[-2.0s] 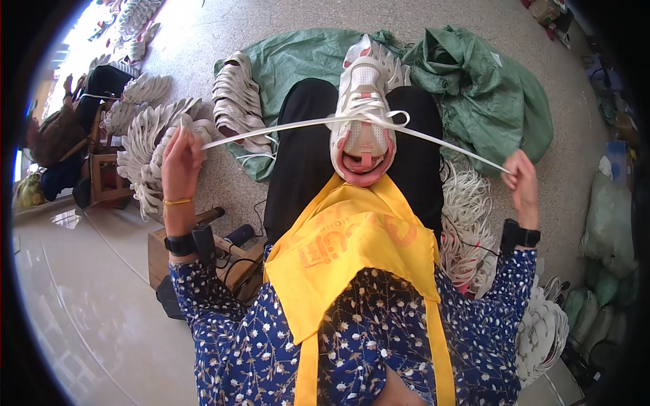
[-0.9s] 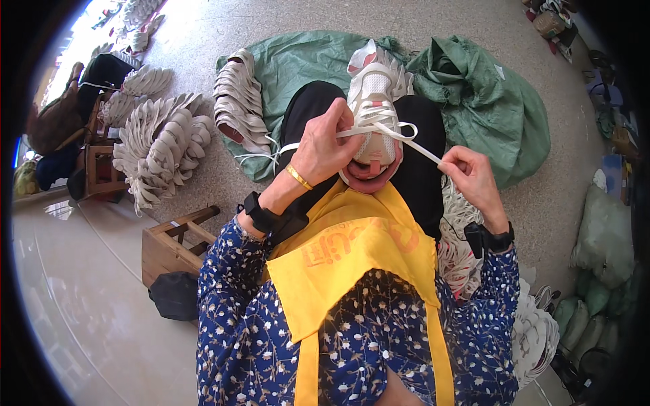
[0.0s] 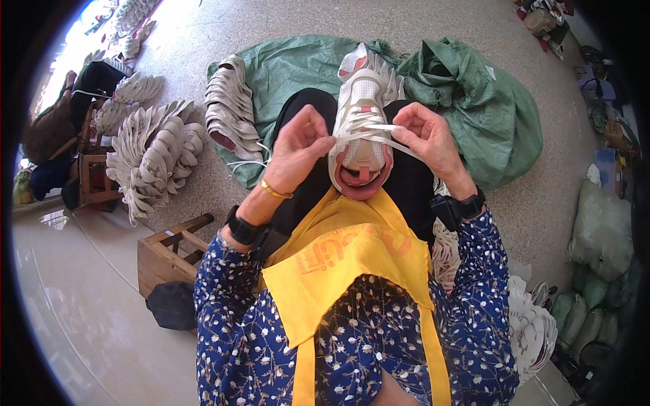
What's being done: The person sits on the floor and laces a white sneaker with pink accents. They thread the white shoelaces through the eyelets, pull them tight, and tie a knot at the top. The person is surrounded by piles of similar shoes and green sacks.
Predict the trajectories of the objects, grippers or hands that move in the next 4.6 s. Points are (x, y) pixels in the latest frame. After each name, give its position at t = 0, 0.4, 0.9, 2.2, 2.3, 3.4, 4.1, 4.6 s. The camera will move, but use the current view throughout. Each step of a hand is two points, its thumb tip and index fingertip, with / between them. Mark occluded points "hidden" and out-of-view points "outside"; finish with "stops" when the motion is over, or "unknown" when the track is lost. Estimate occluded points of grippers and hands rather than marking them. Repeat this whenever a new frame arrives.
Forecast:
white shoelace: (364, 132) (361, 133) (363, 136) (378, 146) (371, 143) (345, 121) (347, 118) (348, 116)
left hand: (335, 138)/(323, 133) (278, 155)/(262, 152) (287, 174)/(276, 169) (369, 143)/(369, 140) (363, 134)/(362, 131) (358, 158)/(358, 152) (351, 139)/(342, 138) (356, 138)/(349, 137)
right hand: (393, 130)/(397, 125) (389, 140)/(390, 131) (387, 143)/(392, 137) (402, 167)/(398, 168) (406, 168)/(402, 169) (372, 162)/(372, 160) (377, 169)/(379, 166) (380, 167)/(380, 164)

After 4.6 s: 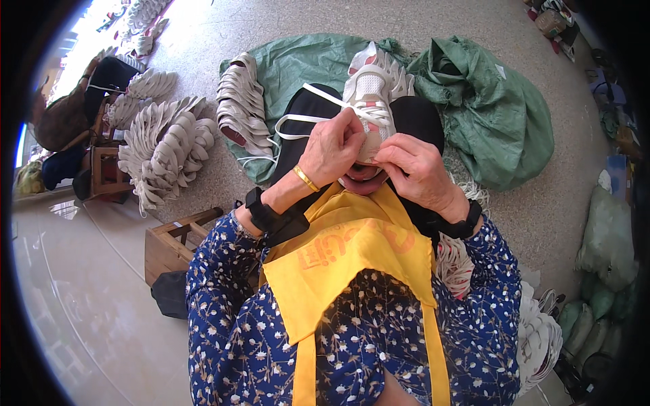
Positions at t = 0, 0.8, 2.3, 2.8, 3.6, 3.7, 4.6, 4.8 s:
white shoelace: (351, 111) (339, 108) (357, 118) (380, 126) (373, 127) (373, 127) (378, 125) (385, 130)
left hand: (360, 133)/(353, 132) (365, 128)/(363, 128) (294, 90)/(296, 84) (350, 122)/(359, 100) (349, 126)/(349, 116) (342, 121)/(344, 111) (339, 117)/(336, 118) (356, 133)/(351, 130)
right hand: (383, 162)/(383, 159) (387, 158)/(385, 151) (455, 109)/(442, 109) (546, 176)/(542, 168) (427, 132)/(424, 127) (411, 130)/(408, 124) (472, 122)/(471, 151) (469, 127)/(470, 152)

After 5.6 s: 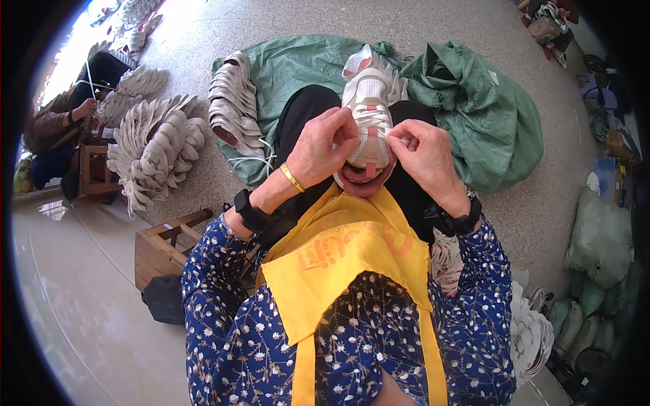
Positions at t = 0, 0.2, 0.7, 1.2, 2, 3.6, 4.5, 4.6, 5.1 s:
left hand: (355, 141)/(349, 134) (357, 142)/(352, 134) (360, 137)/(359, 129) (358, 136)/(360, 129) (359, 132)/(356, 128) (361, 132)/(361, 128) (367, 132)/(357, 128) stops
right hand: (391, 138)/(398, 137) (391, 137)/(397, 137) (388, 130)/(391, 133) (379, 130)/(380, 135) (378, 132)/(377, 135) (383, 131)/(384, 136) (378, 131)/(379, 135) (378, 131)/(379, 135) (379, 130)/(385, 131)

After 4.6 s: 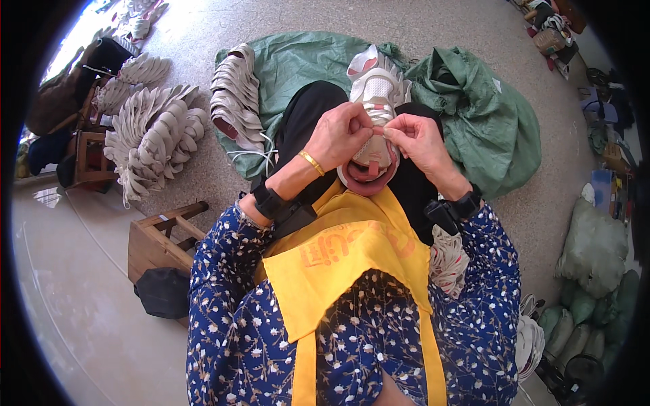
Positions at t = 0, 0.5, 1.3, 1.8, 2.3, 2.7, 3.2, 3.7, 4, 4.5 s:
white shoelace: (379, 123) (379, 122) (372, 128) (365, 129) (375, 129) stops
left hand: (374, 131)/(364, 126) (373, 129)/(363, 126) (321, 122)/(314, 124) (194, 175)/(189, 173) (341, 140)/(338, 134) (329, 137)/(324, 137) (255, 151)/(252, 148) (187, 159)/(182, 160) (173, 157)/(168, 157) (178, 95)/(174, 97)
right hand: (384, 130)/(385, 134) (386, 129)/(391, 130) (402, 135)/(406, 129) (408, 143)/(410, 134) (428, 135)/(428, 132) (439, 140)/(440, 137) (492, 165)/(492, 161) (509, 178)/(508, 173) (512, 179)/(511, 175) (482, 155)/(482, 158)

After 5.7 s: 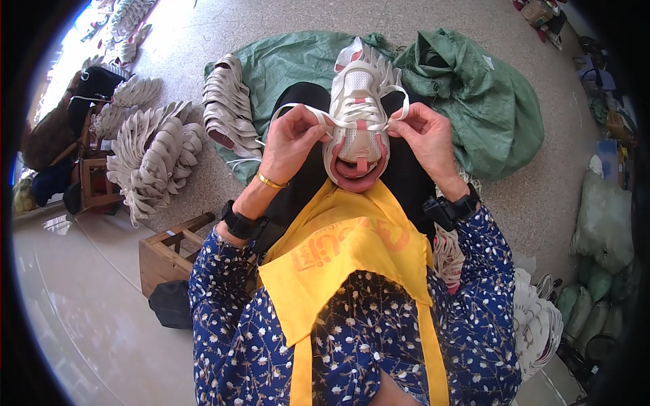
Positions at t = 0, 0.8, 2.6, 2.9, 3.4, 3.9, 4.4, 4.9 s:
white shoelace: (359, 119) (356, 119) (357, 117) (357, 115) (358, 111) (351, 111) (340, 105) (356, 121)
left hand: (325, 127)/(320, 129) (329, 124)/(327, 125) (341, 141)/(330, 130) (337, 139)/(333, 126) (338, 128)/(332, 121) (333, 127)/(329, 121) stops
right hand: (392, 120)/(394, 119) (381, 126)/(388, 123) (390, 136)/(391, 124) (388, 142)/(384, 131) (391, 127)/(389, 119) (352, 157)/(356, 154) (344, 123)/(351, 122) (405, 190)/(410, 190)

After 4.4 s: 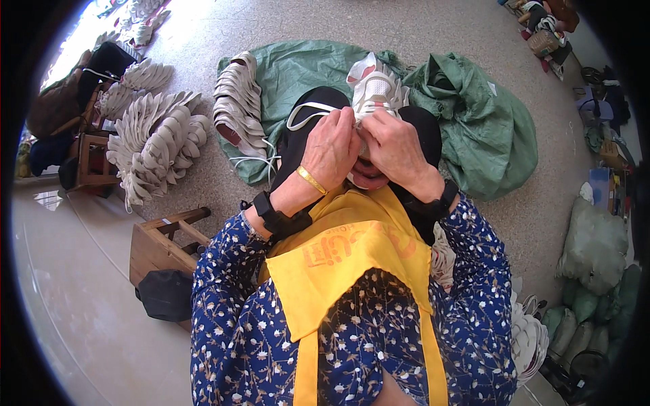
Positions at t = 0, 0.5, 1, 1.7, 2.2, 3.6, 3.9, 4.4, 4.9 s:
white shoelace: (361, 113) (379, 129) (390, 115) (381, 112) (389, 118) (377, 135) stops
left hand: (351, 130)/(350, 123) (353, 129)/(352, 122) (357, 121)/(351, 117) (360, 107)/(360, 100) (378, 100)/(375, 110) (301, 140)/(293, 155) (298, 135)/(293, 152) (289, 129)/(287, 146) (286, 129)/(283, 146)
right hand: (363, 129)/(369, 130) (420, 194)/(425, 194) (423, 110)/(420, 112) (405, 100)/(400, 105) (444, 103)/(437, 116) (430, 142)/(441, 132) (410, 133)/(407, 130) (416, 141)/(418, 132) (418, 125)/(409, 126)

